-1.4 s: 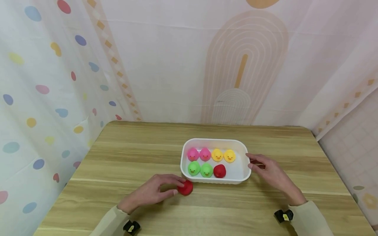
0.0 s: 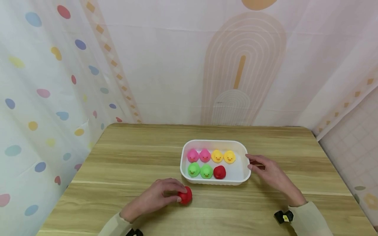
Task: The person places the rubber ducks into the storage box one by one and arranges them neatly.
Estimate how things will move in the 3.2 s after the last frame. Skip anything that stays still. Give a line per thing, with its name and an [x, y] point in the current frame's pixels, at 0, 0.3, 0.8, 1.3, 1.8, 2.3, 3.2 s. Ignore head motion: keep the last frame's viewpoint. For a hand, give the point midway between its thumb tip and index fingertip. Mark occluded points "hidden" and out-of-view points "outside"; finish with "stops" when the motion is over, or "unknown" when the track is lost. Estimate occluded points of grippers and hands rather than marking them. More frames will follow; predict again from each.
red rubber duck: [185, 195] [187, 195] [190, 192] [196, 190] [205, 187] [217, 184] [228, 171]
left hand: [176, 195] [178, 196] [181, 195] [187, 193] [195, 190] [205, 186] [218, 171]

